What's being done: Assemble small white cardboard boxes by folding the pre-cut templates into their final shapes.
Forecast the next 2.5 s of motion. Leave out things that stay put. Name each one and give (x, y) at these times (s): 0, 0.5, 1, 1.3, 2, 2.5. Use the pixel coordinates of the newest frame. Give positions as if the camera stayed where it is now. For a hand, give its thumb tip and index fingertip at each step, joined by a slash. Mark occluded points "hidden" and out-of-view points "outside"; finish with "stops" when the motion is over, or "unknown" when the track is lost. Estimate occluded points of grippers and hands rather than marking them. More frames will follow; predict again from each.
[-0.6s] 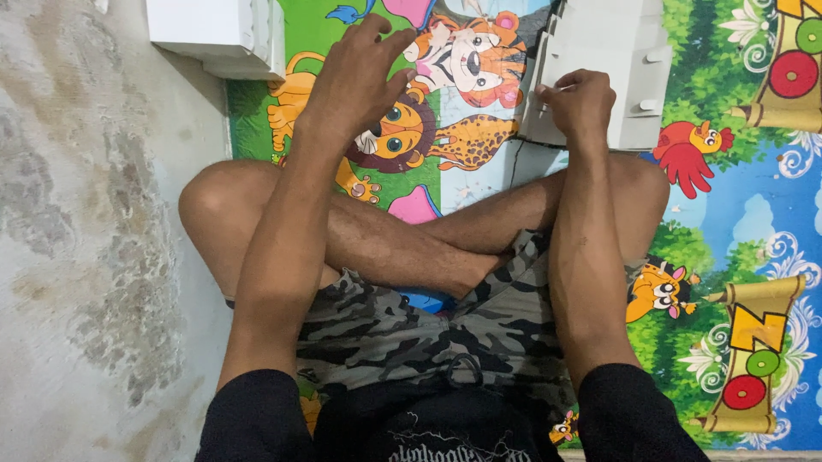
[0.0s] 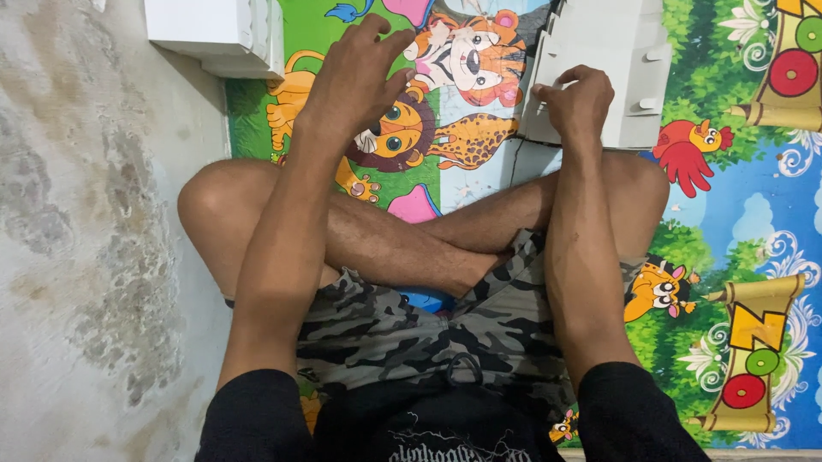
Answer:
flat white cardboard box template: (600, 67) (600, 67) (600, 67) (597, 68) (601, 64) (631, 63)
left hand: (409, 72)/(408, 36) (409, 76)/(408, 45) (410, 77)/(410, 45) (411, 80)/(411, 47) stops
right hand: (533, 87)/(557, 89) (535, 85)/(555, 89) (541, 86)/(569, 67) (529, 87)/(558, 76) (563, 86)/(584, 63) (643, 66)/(643, 52)

